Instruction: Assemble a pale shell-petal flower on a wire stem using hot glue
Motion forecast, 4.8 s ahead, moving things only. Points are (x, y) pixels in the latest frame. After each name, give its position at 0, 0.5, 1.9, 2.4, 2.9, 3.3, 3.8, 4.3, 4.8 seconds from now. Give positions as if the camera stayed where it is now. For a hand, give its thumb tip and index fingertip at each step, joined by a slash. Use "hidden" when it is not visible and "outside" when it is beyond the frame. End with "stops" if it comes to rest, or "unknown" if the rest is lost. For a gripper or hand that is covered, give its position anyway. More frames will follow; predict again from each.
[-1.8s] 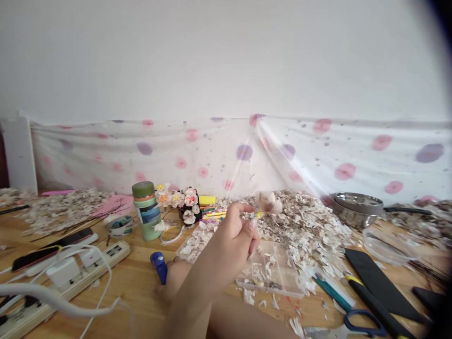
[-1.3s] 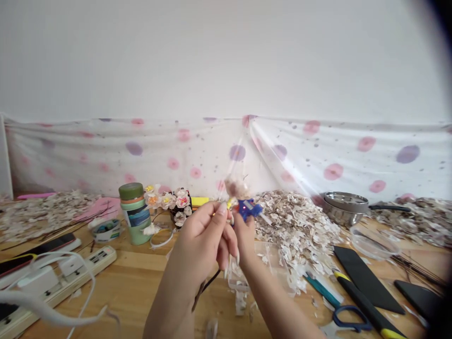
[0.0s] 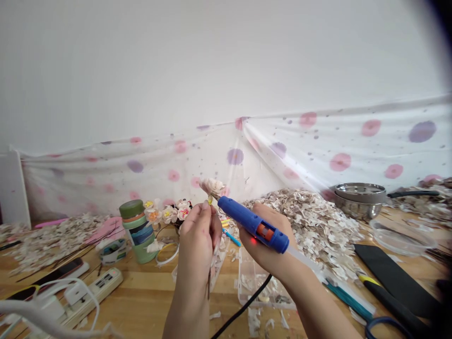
pale flower on wire stem: (212, 187) (210, 187) (221, 194) (202, 191) (167, 187) (197, 187) (202, 186) (248, 203) (244, 197)
blue hot glue gun: (251, 223) (252, 222) hidden hidden (151, 297) stops
pale shell petal: outside outside outside outside outside outside (230, 270) (255, 232) (250, 221)
left hand: (214, 198)/(215, 217) (210, 198)/(215, 215) (204, 216)/(224, 237) (192, 211)/(208, 234) (165, 203)/(175, 217) (193, 203)/(200, 214) (206, 200)/(204, 212) (249, 212)/(245, 220) (248, 206)/(242, 213)

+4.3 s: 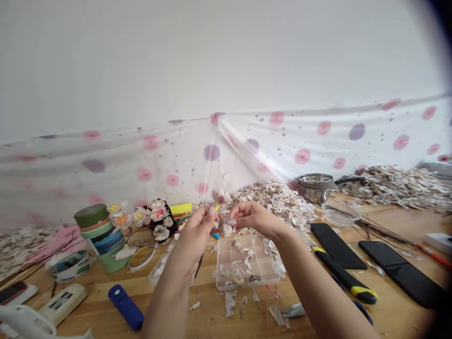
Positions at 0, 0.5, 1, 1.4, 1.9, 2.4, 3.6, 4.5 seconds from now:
pale flower on wire stem: (220, 198) (217, 192) (212, 189) (220, 196) (229, 201) (233, 206) (239, 214) (227, 194)
pale shell petal: (225, 224) (221, 215) (221, 205) (238, 202) (239, 205) (240, 207) (240, 214) hidden
left hand: (221, 206)/(218, 214) (220, 201)/(216, 208) (217, 201)/(211, 207) (220, 205)/(217, 216) (222, 209)/(222, 223) (226, 213)/(222, 225) (234, 222)/(229, 236) (225, 205)/(228, 214)
right hand: (229, 224)/(230, 221) (219, 213)/(221, 218) (223, 208)/(230, 208) (243, 206)/(247, 204) (239, 207)/(242, 206) (241, 208)/(244, 207) (243, 209)/(239, 200) (267, 183)/(266, 184)

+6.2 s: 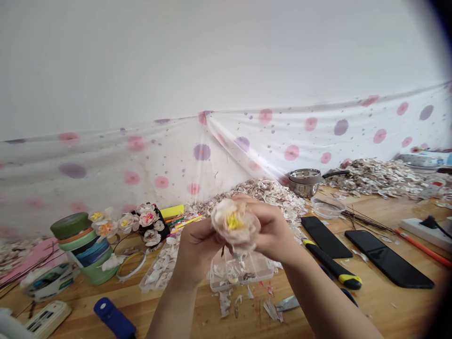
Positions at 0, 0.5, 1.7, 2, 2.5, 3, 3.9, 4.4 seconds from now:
pale flower on wire stem: (234, 224) (233, 196) (233, 197) (229, 198) (233, 204) (235, 204) (242, 201) (239, 199)
left hand: (234, 231)/(231, 242) (238, 215)/(236, 228) (228, 220)/(226, 236) (221, 220)/(220, 237) (224, 224)/(221, 244) (226, 220)/(226, 232) (230, 221)/(234, 224) (230, 217)/(230, 232)
right hand: (230, 246)/(228, 233) (231, 206)/(220, 212) (240, 216)/(243, 215) (248, 228)/(244, 231) (247, 212)/(249, 212) (244, 210)/(253, 209) (237, 223)/(220, 212) (227, 218)/(220, 208)

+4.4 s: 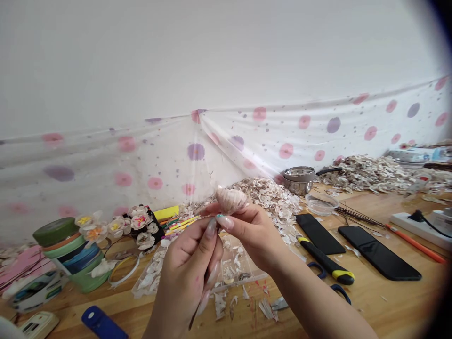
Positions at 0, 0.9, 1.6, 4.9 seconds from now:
pale flower on wire stem: (230, 200) (232, 199) (239, 203) (228, 284)
left hand: (220, 219)/(221, 234) (223, 225)/(227, 224) (223, 234)/(231, 221) unknown
right hand: (215, 221)/(209, 210) (216, 215)/(215, 217) (217, 218)/(215, 216) (228, 279)/(200, 265)

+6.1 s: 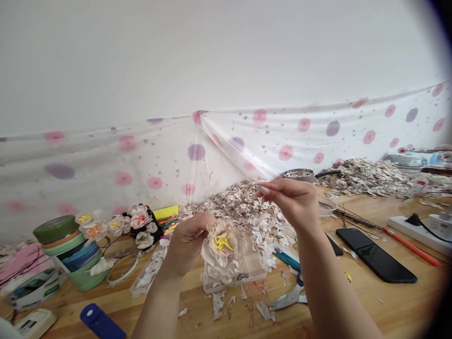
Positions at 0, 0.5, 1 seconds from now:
pale flower on wire stem: (222, 246) (213, 236) (205, 213)
left hand: (220, 231)/(220, 239) (216, 228)/(212, 237) (210, 223)/(208, 220)
right hand: (261, 191)/(259, 189) (266, 177)/(263, 201) (243, 187)/(244, 202)

